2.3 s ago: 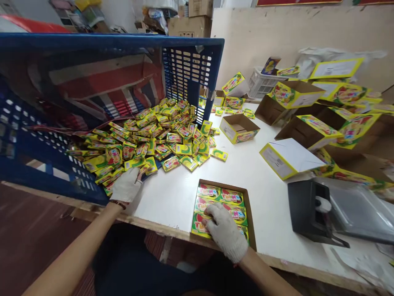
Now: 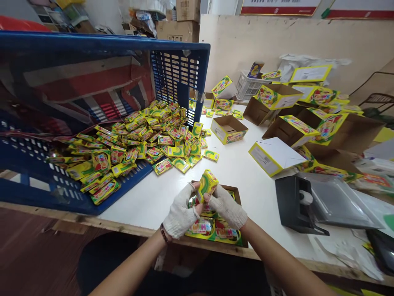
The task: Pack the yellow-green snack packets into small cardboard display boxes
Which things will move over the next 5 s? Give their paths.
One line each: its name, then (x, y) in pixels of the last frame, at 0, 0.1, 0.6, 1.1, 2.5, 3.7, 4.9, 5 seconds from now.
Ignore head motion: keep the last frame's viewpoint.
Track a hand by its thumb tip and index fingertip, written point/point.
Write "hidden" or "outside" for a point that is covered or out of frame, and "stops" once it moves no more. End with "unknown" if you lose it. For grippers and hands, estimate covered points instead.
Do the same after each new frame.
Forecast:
yellow-green snack packet: (207, 186) (206, 184) (200, 189) (203, 192) (199, 191) stops
yellow-green snack packet: hidden hidden hidden hidden hidden (139, 158) (134, 171) (133, 168)
left hand: (201, 202)/(198, 184) (200, 198)/(198, 184) (188, 196)/(190, 182) (190, 198)/(184, 185) (124, 177)/(120, 164) (145, 164)/(137, 165) (138, 174)/(134, 170) (136, 173)/(135, 173)
right hand: (203, 192)/(200, 183) (208, 188)/(204, 180) (207, 190)/(203, 188) (211, 198)/(204, 192) (193, 218)/(189, 201) (218, 217)/(217, 218) (221, 205)/(222, 205) (223, 205)/(222, 205)

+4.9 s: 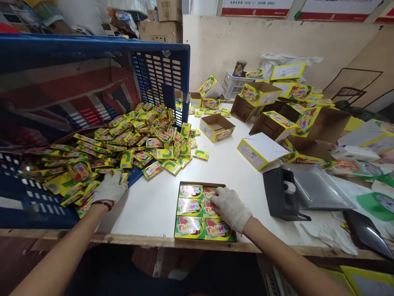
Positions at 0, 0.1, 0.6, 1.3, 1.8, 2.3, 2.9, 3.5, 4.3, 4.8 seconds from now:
yellow-green snack packet: (122, 178) (121, 174) (196, 191) (215, 189) (215, 194) (215, 194) (215, 194) hidden hidden hidden
yellow-green snack packet: (152, 170) (152, 170) (152, 170) (152, 170) (155, 170) (193, 192) (189, 230) (192, 228) stops
yellow-green snack packet: hidden hidden hidden hidden hidden hidden (99, 197) (182, 200) (188, 191) (189, 188)
left hand: (127, 181)/(123, 177) (125, 179)/(123, 180) (187, 187)/(186, 183) (195, 183)/(196, 175) (153, 178)/(150, 171) (190, 206)/(182, 187) (108, 202)/(102, 195) (183, 209)/(180, 186) (162, 165)/(163, 167) (164, 163)/(164, 158)
right hand: (213, 204)/(214, 204) (215, 204)/(214, 204) (207, 188)/(204, 180) (222, 184)/(217, 181) (221, 194)/(218, 191) (201, 206)/(197, 194) (194, 223)/(192, 226) (192, 192)/(191, 184) (196, 184)/(193, 178) (196, 182)/(191, 183)

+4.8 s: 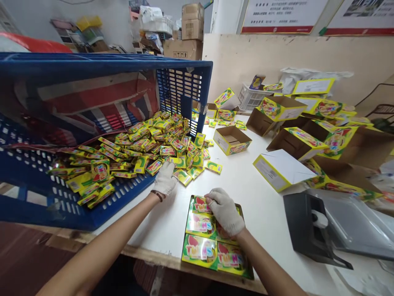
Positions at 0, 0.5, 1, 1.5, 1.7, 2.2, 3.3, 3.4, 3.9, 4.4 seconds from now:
yellow-green snack packet: (183, 177) (183, 177) (191, 178) (182, 181) (184, 186) (203, 228) (233, 216) (233, 221) (226, 210) hidden
yellow-green snack packet: hidden hidden (230, 228) (233, 253) (245, 244) (226, 251) (233, 256) stops
yellow-green snack packet: hidden hidden hidden (198, 172) (198, 172) (198, 172) (198, 172) (198, 172) (198, 170) (222, 193)
left hand: (177, 172)/(177, 167) (181, 168)/(181, 163) (192, 182)/(195, 181) (182, 186)/(180, 178) (188, 193)/(185, 182) (206, 241)/(198, 214) (235, 226)/(234, 211) (235, 213)/(236, 221) (196, 178)/(194, 172) (219, 184)/(219, 186)
right hand: (209, 197)/(204, 198) (202, 205)/(200, 190) (226, 219)/(218, 212) (231, 237)/(223, 238) (239, 232)/(231, 234) (222, 241)/(223, 240) (249, 220)/(235, 196) (240, 220)/(231, 211) (228, 229)/(218, 217) (229, 190)/(221, 184)

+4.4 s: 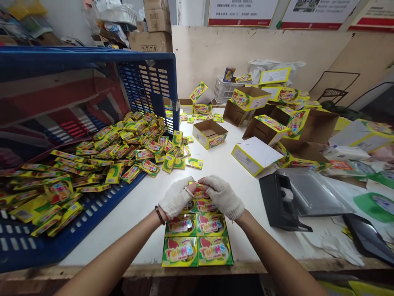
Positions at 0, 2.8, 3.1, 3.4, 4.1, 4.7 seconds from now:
clear plastic cover sheet: hidden (214, 168) (195, 224) stops
right hand: (206, 185)/(198, 181) (254, 180)/(258, 183) (213, 191)/(212, 189) (217, 198)/(213, 198) (233, 255)/(229, 232) (243, 254)/(243, 252)

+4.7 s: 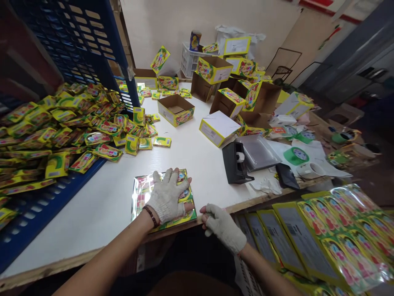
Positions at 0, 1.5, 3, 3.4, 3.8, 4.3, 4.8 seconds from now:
yellow cardboard display box: (164, 200) hidden (175, 173) stops
clear plastic cover sheet: (163, 198) hidden (175, 171) stops
right hand: (204, 210)/(204, 209) (204, 196)/(211, 198) (251, 174)/(250, 178) (245, 184)/(246, 189) (202, 199)/(206, 206) (180, 199)/(183, 209) (195, 177)/(195, 184)

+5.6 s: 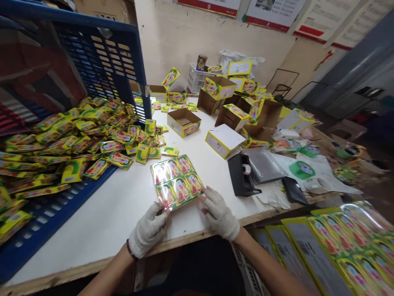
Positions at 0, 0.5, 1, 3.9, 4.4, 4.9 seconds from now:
yellow cardboard display box: (177, 183) (177, 177) (177, 177) outside outside outside
clear plastic cover sheet: (177, 181) (177, 175) (177, 175) outside outside outside
left hand: (165, 215)/(170, 214) (175, 205)/(179, 206) (175, 205)/(180, 208) unknown
right hand: (209, 206)/(202, 194) (255, 185)/(255, 187) unknown

